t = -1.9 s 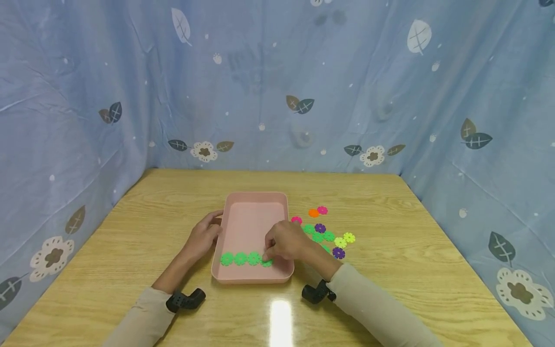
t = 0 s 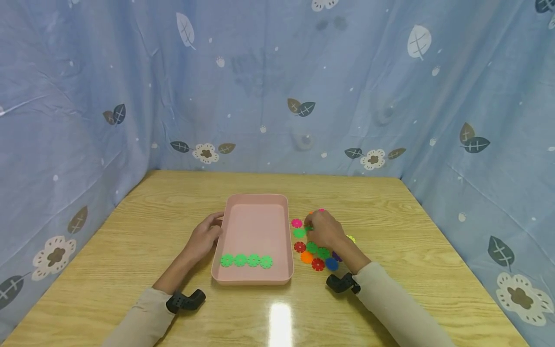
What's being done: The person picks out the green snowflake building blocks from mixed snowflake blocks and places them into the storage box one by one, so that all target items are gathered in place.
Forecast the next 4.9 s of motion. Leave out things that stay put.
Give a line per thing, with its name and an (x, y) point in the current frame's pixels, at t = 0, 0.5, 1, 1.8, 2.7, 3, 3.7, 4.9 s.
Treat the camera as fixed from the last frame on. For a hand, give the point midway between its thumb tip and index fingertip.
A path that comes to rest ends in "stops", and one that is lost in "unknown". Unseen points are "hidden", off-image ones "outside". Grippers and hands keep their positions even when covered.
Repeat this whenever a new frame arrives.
green snowflake block: (309, 229) (309, 230) (309, 230) (302, 223) (287, 231) (282, 239) (280, 256) (281, 263)
right hand: (310, 232) (310, 233) (311, 232) (306, 221) (290, 229) (285, 238) (281, 255) (274, 259)

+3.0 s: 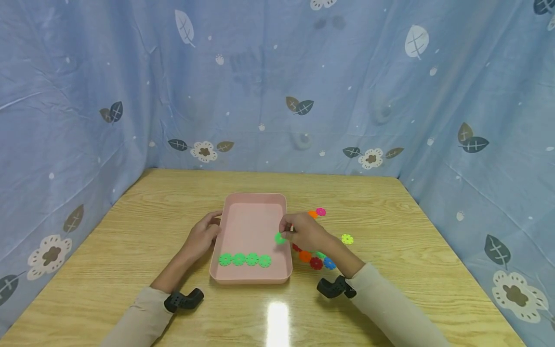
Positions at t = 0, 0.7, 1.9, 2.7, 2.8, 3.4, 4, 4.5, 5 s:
green snowflake block: (281, 238) (279, 255) stops
right hand: (283, 237) (280, 254) (272, 258) (275, 255) (277, 255) (277, 246) (294, 228) (300, 233) (301, 236)

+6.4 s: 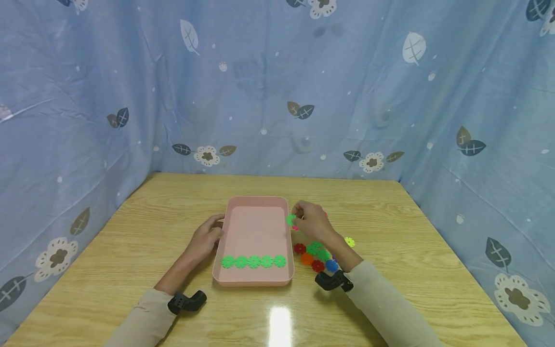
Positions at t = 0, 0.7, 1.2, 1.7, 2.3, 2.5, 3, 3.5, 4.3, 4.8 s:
green snowflake block: (290, 220) (261, 223) (250, 234) (239, 236) (230, 244) (232, 246) stops
right hand: (294, 218) (264, 221) (251, 233) (241, 236) (233, 241) (233, 243) (231, 245) (230, 243) (236, 227) (250, 225)

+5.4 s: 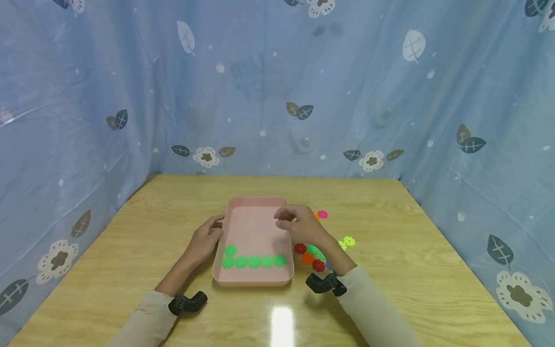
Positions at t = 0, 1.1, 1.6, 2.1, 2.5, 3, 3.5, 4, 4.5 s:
green snowflake block: (330, 241) (330, 241) (330, 238) (330, 235) (326, 225) (302, 221) (286, 216) (268, 218) (254, 219)
right hand: (277, 222) (323, 228) (330, 241) (332, 236) (330, 225) (306, 220) (288, 216) (269, 215) (255, 217)

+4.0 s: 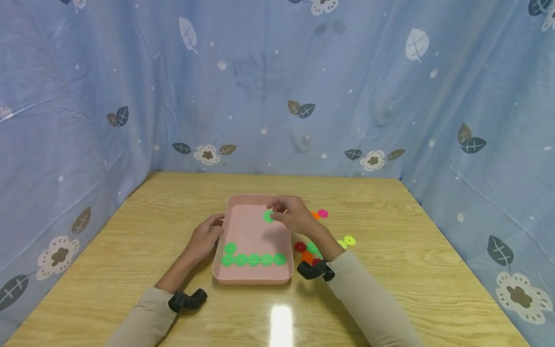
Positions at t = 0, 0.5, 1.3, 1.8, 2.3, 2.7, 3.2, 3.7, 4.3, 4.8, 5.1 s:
green snowflake block: (269, 217) (255, 218) (245, 230) (243, 238) (242, 245) (243, 246) stops
right hand: (270, 213) (256, 216) (246, 228) (245, 236) (244, 244) (245, 245) (245, 247) (245, 248) (246, 247) (255, 232) (267, 226)

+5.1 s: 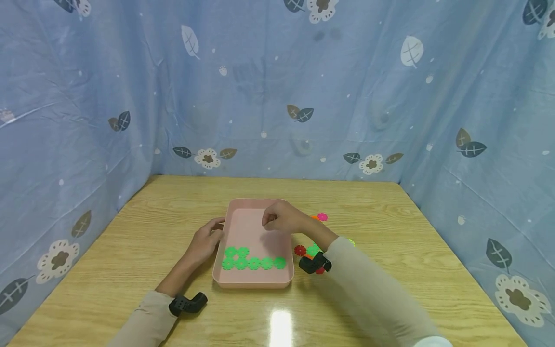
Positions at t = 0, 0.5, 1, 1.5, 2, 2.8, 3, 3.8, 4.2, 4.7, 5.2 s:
green snowflake block: (318, 244) (318, 244) (318, 244) (318, 244) (318, 244) (318, 244) (318, 243) (318, 241) (316, 238) (309, 233) (292, 229)
right hand: (266, 229) (291, 226) (310, 232) (319, 239) (324, 244) (322, 246) (322, 245) (322, 240) (319, 238) (311, 232) (295, 228)

